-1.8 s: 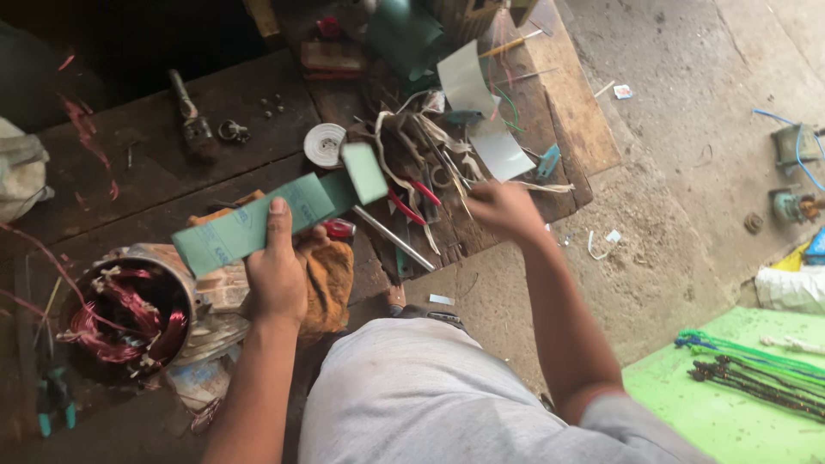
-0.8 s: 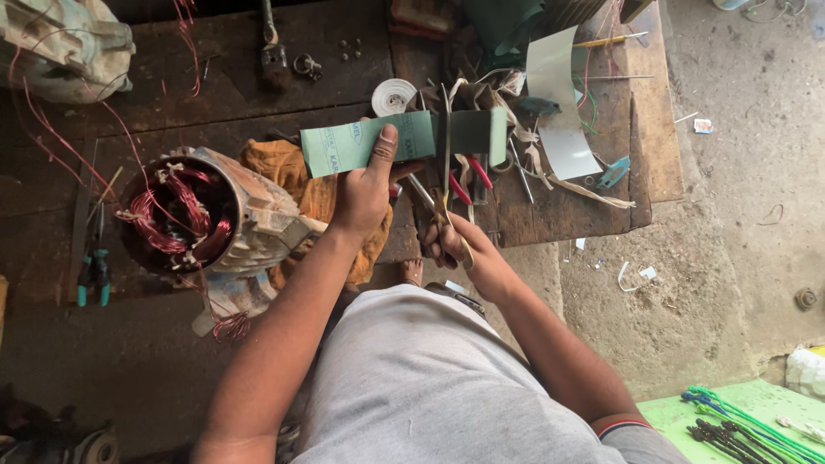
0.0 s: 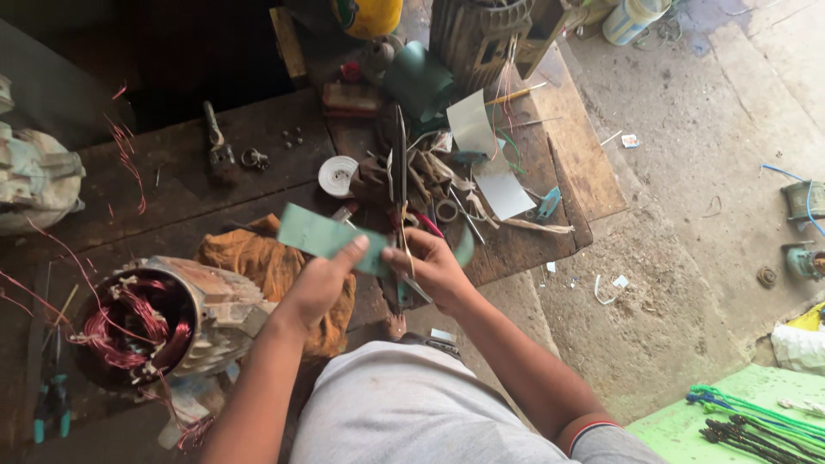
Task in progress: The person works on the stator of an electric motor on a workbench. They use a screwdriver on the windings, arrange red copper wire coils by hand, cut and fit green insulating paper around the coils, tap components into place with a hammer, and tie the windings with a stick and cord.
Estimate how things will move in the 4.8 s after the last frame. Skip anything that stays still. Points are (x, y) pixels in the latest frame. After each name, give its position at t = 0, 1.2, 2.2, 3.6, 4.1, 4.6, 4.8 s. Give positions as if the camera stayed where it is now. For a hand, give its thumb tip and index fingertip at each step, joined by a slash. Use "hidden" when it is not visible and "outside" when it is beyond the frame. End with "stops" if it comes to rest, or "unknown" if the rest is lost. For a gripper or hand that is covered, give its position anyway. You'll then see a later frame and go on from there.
green insulating paper strip: (335, 240) (323, 265) (284, 253) (293, 303) (293, 308) (351, 304) (349, 271)
brass-handled scissors: (401, 193) (376, 207) (370, 267) (345, 273) (359, 276) (360, 232) (388, 204)
left hand: (356, 237)/(371, 250) (324, 266)/(316, 254) (286, 250)/(283, 241) (265, 265)/(278, 262) (274, 264)/(286, 263) (341, 316)/(340, 309) (350, 311)/(355, 302)
right hand: (387, 257)/(383, 250) (358, 274)/(356, 265) (383, 322)/(384, 309) (347, 343)/(356, 308) (370, 334)/(379, 318) (379, 287)/(357, 282) (377, 272)/(373, 262)

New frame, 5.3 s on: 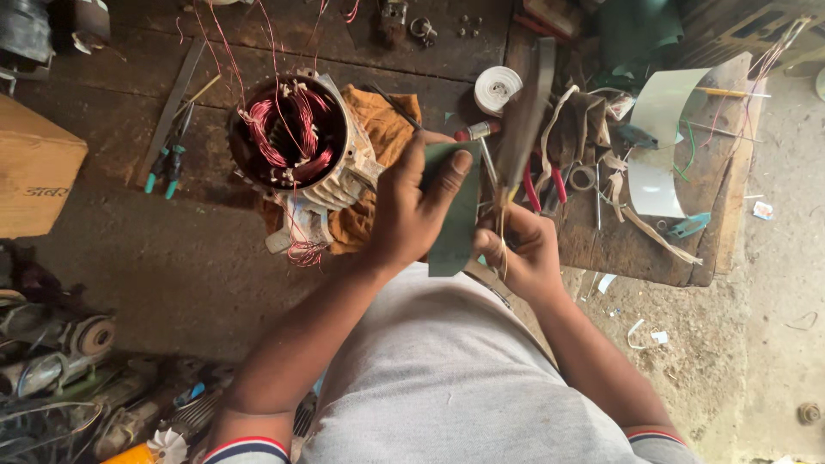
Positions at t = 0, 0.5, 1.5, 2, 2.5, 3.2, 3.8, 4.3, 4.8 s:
green insulating paper strip: (454, 209) (438, 210) (460, 192) (369, 206) (265, 168) (288, 172) (295, 183) (272, 169) (287, 179)
brass-handled scissors: (512, 180) (478, 202) (515, 176) (497, 160) stops
left hand: (465, 161)/(458, 151) (452, 161)/(446, 153) (474, 205)/(470, 195) (397, 294)/(373, 288) (229, 173)/(199, 140) (256, 168)/(263, 154) (272, 172)/(276, 161) (251, 170)/(237, 151) (261, 174)/(263, 160)
right hand: (473, 242)/(477, 235) (458, 266)/(484, 242) (509, 215)/(520, 212) (429, 242)/(417, 221) (353, 164)/(328, 152) (331, 166)/(307, 154) (358, 164)/(338, 164) (359, 163)/(352, 151) (358, 164)/(341, 157)

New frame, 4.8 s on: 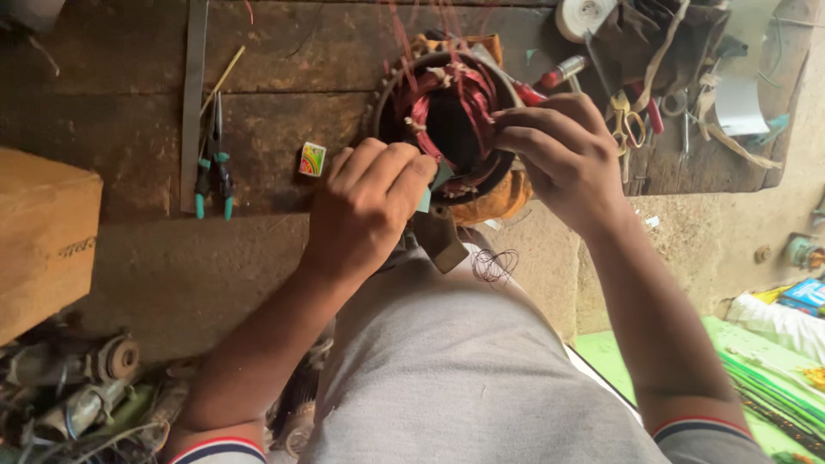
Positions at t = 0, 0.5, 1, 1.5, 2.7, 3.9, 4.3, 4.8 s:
green insulating paper strip: (441, 178) (434, 183) (557, 148) (599, 178) (424, 92) hidden hidden hidden
motor stator with red copper coils: (451, 122) (448, 123) (452, 129) (433, 122) (445, 134) (444, 131) (431, 125) (427, 129)
left hand: (417, 180)/(425, 163) (426, 184)/(428, 168) (411, 109)/(381, 59) (561, 189)/(559, 160) (395, 121)/(391, 103) (401, 83)/(374, 52) (332, 108)/(314, 29) (385, 80)/(335, 62)
right hand: (511, 142)/(499, 139) (515, 138)/(503, 131) (542, 155)/(544, 112) (553, 185)/(547, 162) (481, 56)/(474, 73) (443, 69)/(424, 63) (426, 68)/(415, 55) (405, 85)/(414, 50)

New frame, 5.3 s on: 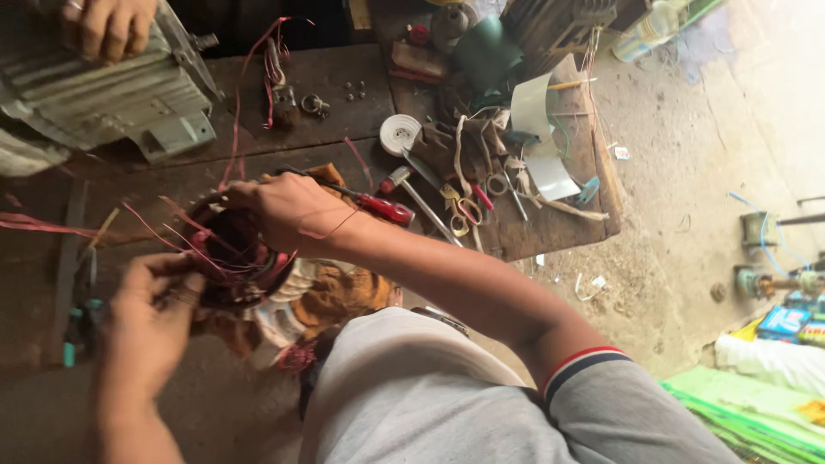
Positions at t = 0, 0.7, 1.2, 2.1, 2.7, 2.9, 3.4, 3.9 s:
motor stator with red copper coils: (239, 251) (240, 255) (248, 241) (265, 245) (209, 248) (221, 253) stops
left hand: (196, 268)/(180, 254) (198, 227)/(181, 225) (214, 212)/(196, 214) (226, 208)/(210, 210) (194, 256)/(180, 250) (199, 264)/(184, 254) (206, 300)/(179, 280) (158, 298)/(146, 291)
right hand: (245, 218)/(221, 192) (236, 206)/(241, 195) (246, 193)/(263, 195) (304, 198)/(285, 194) (232, 165)/(220, 151) (218, 189)/(161, 146) (258, 203)/(222, 183) (252, 230)/(233, 213)

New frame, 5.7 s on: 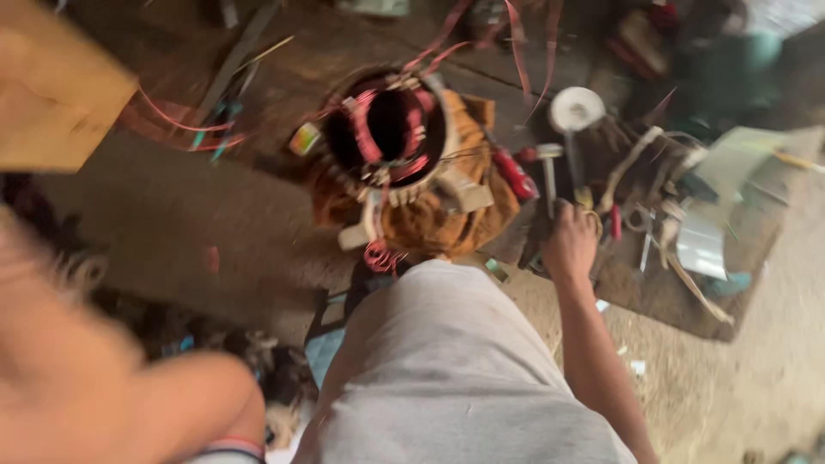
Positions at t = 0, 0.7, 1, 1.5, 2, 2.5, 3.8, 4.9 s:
motor stator with red copper coils: (389, 131) (389, 131) (389, 131) (389, 131) (390, 137) (405, 132) (411, 138) (429, 149)
red-tipped hammer with steel handle: (549, 178) (612, 195) (603, 198) (587, 206) (716, 250) (443, 127) (437, 219) (487, 27)
right hand: (541, 211)/(555, 191) (603, 245)/(602, 230) (599, 254)/(599, 239) (585, 265)/(589, 249) (667, 320)/(683, 282) (544, 205)/(506, 149) (500, 187)/(473, 177) (557, 228)/(536, 182)

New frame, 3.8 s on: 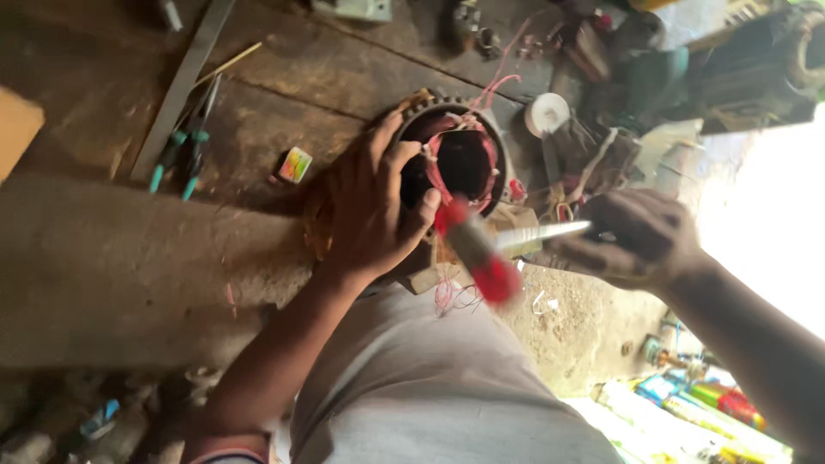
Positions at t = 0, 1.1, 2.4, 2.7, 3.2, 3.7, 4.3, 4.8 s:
motor stator with red copper coils: (451, 165) (464, 173) (461, 174) (470, 187) (452, 205) (468, 183) (450, 186) (449, 188)
red-tipped hammer with steel handle: (505, 245) (525, 62) hidden (527, 158) (479, 215) (539, 183) (477, 241) (465, 224)
left hand: (436, 192)/(415, 142) (453, 207)/(435, 162) (453, 197)/(437, 160) (451, 198)/(435, 164) (452, 201)/(432, 166) (466, 204)/(454, 177) (447, 208)/(431, 183) (446, 208)/(431, 182)
right hand: (566, 214)/(551, 210) (617, 244)/(595, 207) (616, 253)/(640, 242) (613, 259)/(622, 242) (591, 322)/(582, 295) (575, 321)/(570, 272) (551, 336)/(539, 288) (550, 315)/(541, 283)

